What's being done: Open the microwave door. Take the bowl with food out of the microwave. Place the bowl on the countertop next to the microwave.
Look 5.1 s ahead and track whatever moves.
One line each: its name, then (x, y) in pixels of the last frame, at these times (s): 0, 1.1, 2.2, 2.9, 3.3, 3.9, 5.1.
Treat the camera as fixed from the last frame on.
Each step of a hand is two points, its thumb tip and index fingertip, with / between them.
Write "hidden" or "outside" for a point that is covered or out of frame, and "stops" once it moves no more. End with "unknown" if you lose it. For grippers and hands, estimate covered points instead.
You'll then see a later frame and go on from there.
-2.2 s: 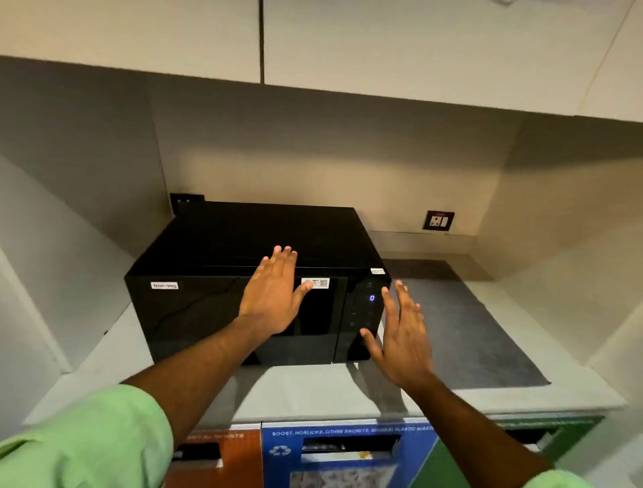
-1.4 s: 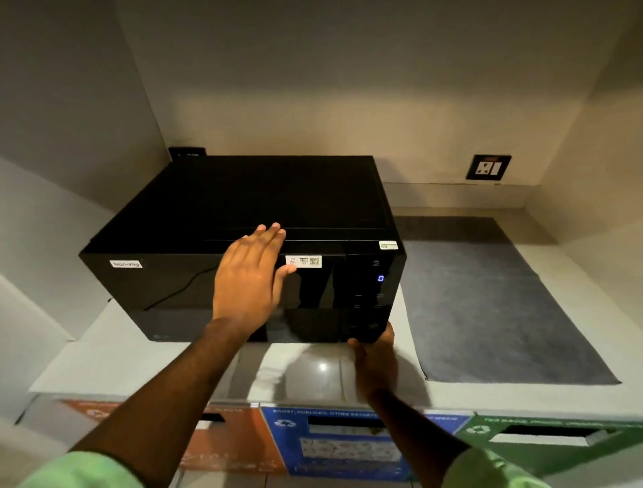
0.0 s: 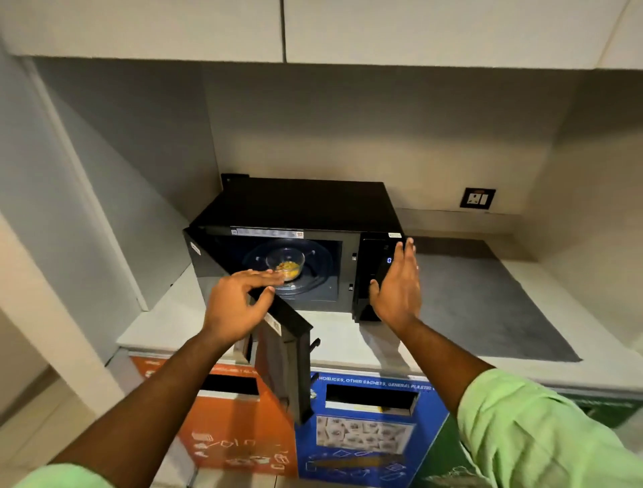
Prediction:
black microwave door: (251, 327) (127, 358) (129, 338) stops
small glass bowl with yellow food: (286, 265) (286, 265) (286, 268) (290, 269) (298, 296) (339, 330) (485, 304)
left hand: (270, 285)/(283, 276) (210, 310)/(159, 268) (268, 253)/(271, 256) (271, 257)/(282, 255) (280, 285)/(289, 280) (319, 305)/(332, 302) (479, 309)/(483, 307)
right hand: (371, 281)/(401, 244) (352, 274)/(380, 239) (304, 255)/(300, 254) (303, 256)/(295, 253) (310, 281)/(305, 278) (354, 313)/(348, 310) (500, 297)/(489, 295)

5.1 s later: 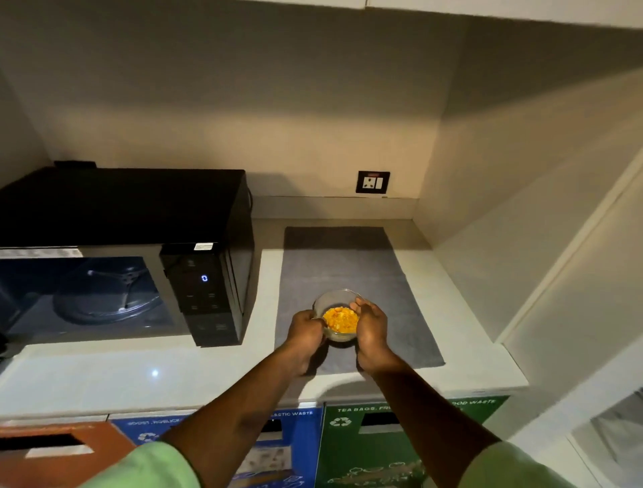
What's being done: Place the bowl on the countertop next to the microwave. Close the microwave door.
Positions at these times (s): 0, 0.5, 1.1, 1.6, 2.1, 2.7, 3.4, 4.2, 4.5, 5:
black microwave door: outside outside outside outside outside outside outside (45, 364) (81, 323) (86, 310)
small glass bowl with yellow food: (340, 315) (349, 287) stops
left hand: (325, 325)/(333, 321) (337, 284)/(342, 289) (335, 282)/(337, 283) (312, 286)/(316, 289) (234, 319)/(240, 322) outside outside outside/(11, 268) (64, 269)/(80, 237) (100, 245)/(104, 217)
right hand: (356, 305)/(349, 302) (368, 289)/(362, 292) (368, 291)/(360, 290) (358, 304)/(353, 305) (279, 326)/(274, 320) (128, 272)/(132, 250) (163, 267)/(171, 232) (154, 251)/(172, 232) (126, 255)/(168, 229) (141, 265)/(171, 230)

